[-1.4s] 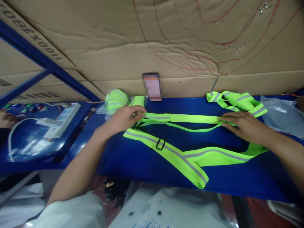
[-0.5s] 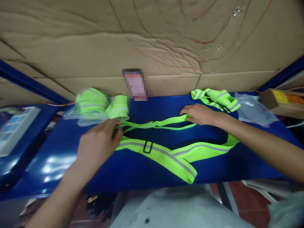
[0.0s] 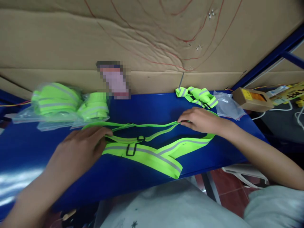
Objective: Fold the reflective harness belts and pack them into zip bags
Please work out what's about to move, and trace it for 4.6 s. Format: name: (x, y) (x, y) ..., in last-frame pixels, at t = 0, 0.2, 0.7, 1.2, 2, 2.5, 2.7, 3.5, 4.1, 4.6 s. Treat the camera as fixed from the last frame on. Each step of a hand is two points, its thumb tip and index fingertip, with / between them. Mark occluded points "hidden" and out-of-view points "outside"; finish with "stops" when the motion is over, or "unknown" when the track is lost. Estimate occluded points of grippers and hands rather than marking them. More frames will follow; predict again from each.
neon green reflective harness belt: (154, 147) (154, 145) (158, 145) (159, 146) (156, 144) (164, 150) (165, 145) (170, 141) (172, 138) (171, 135)
left hand: (103, 139)/(109, 135) (107, 136)/(110, 130) (120, 147)/(129, 128) (117, 144)/(119, 128) (114, 153)/(117, 131) (104, 150)/(115, 138) (111, 140)/(118, 135) unknown
right hand: (183, 122)/(180, 123) (179, 122)/(174, 117) (168, 131)/(162, 119) (184, 121)/(177, 122) (193, 137)/(194, 137) (204, 136)/(209, 138) (206, 133)/(210, 135) (176, 157)/(172, 137) (189, 126)/(185, 125) (178, 151)/(174, 147)

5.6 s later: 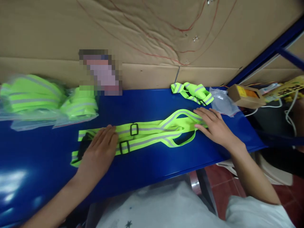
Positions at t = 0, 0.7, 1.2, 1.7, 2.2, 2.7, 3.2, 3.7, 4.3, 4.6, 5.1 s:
neon green reflective harness belt: (154, 132) (153, 135) (150, 135) (149, 137) (149, 133) (162, 131) (161, 131) (169, 126) (197, 132) stops
left hand: (113, 143)/(118, 137) (114, 138)/(121, 125) (114, 137)/(120, 125) (114, 137)/(120, 125) (115, 137)/(119, 125) (100, 143)/(104, 128) (72, 156)/(75, 138) (92, 164)/(111, 146) (134, 156)/(158, 154) (147, 149)/(159, 151) (146, 150)/(147, 154)
right hand: (196, 126)/(195, 112) (212, 125)/(206, 118) (177, 135)/(174, 134) (175, 136)/(170, 135) (169, 136)/(165, 129) (134, 156)/(132, 135) (136, 153)/(133, 135) (163, 137)/(153, 129) (197, 139)/(188, 132) (169, 163)/(165, 147) (178, 154)/(171, 141)

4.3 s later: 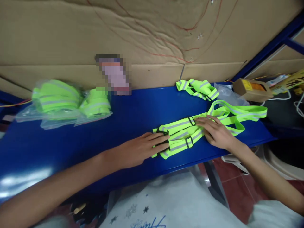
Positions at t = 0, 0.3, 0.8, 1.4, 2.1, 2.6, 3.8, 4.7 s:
neon green reflective harness belt: (204, 125) (206, 125) (204, 125) (203, 124) (199, 122) (203, 123) (210, 125) (211, 123)
left hand: (146, 149)/(168, 147) (158, 142)/(169, 144) (157, 143)/(158, 147) (169, 153)/(162, 150) (163, 166)/(167, 147) (154, 152)/(169, 147) (168, 142)/(170, 140) (173, 155)/(180, 140)
right hand: (204, 133)/(195, 127) (178, 155)/(174, 141) (187, 146)/(179, 135) (185, 150)/(184, 137) (186, 135)/(184, 133) (187, 148)/(185, 136) (178, 155)/(178, 146) (188, 164)/(187, 148)

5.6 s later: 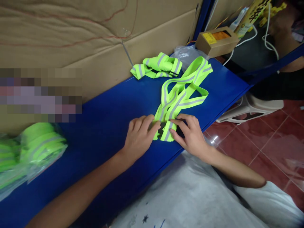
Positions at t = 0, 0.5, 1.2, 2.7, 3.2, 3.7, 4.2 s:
neon green reflective harness belt: (181, 100) (179, 106) (184, 105) (178, 121) (175, 126) (175, 125) (179, 126)
left hand: (156, 128)/(159, 123) (162, 146)/(164, 136) (178, 139)/(172, 121) (151, 158)/(158, 150) (149, 158)/(156, 150) (157, 158)/(155, 149) (177, 180)/(171, 152)
right hand: (171, 131)/(170, 121) (168, 154)/(169, 138) (179, 126)/(174, 124) (207, 91)/(199, 89) (192, 111)/(192, 105) (193, 105)/(188, 103) (191, 105)/(184, 102)

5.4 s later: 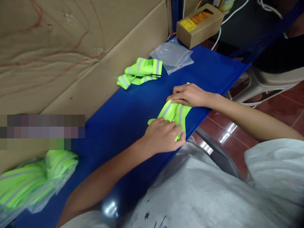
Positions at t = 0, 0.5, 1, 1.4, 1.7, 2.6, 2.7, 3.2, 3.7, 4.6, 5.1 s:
neon green reflective harness belt: (175, 114) (177, 109) (179, 112) (177, 116) (172, 122) (158, 130) (160, 130) (164, 131) (163, 126) (163, 130) (163, 132)
left hand: (183, 132)/(175, 133) (198, 128)/(187, 120) (187, 132)/(185, 117) (176, 140)/(185, 118) (152, 139)/(170, 136) (140, 145)/(141, 151) (139, 146)/(140, 152) (139, 147)/(140, 152) (142, 146)/(148, 145) (141, 148)/(148, 147) (142, 152)/(153, 149)
right hand: (172, 104)/(167, 100) (173, 101)/(167, 96) (175, 101)/(170, 94) (176, 101)/(172, 96) (176, 100)/(172, 96) (174, 117)/(165, 107) (177, 139)/(165, 125) (182, 136)/(185, 137) (177, 120)/(175, 121) (178, 113)/(169, 113) (186, 104)/(166, 100)

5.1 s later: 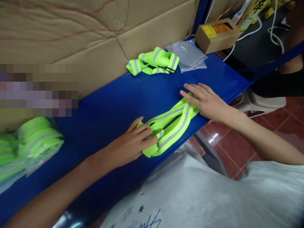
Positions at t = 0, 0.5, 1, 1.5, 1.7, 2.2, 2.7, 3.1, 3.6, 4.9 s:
neon green reflective harness belt: (169, 127) (166, 126) (167, 126) (167, 125) (167, 125) (170, 118) (175, 113) (175, 109) (181, 101) (188, 99)
left hand: (143, 143)/(155, 141) (142, 147)/(159, 143) (144, 150)/(165, 143) (148, 155)/(168, 137) (153, 154)/(162, 140) (170, 141)/(165, 135) (182, 127)/(179, 115) (183, 124)/(177, 117) (200, 99)/(190, 96) (189, 107)/(195, 82)
right hand: (194, 104)/(178, 96) (183, 115)/(168, 110) (185, 110)/(168, 110) (180, 117)/(170, 107) (180, 111)/(169, 105) (179, 107)/(169, 99) (178, 105)/(170, 98) (182, 100)/(172, 93) (183, 101)/(176, 91) (179, 117)/(178, 92)

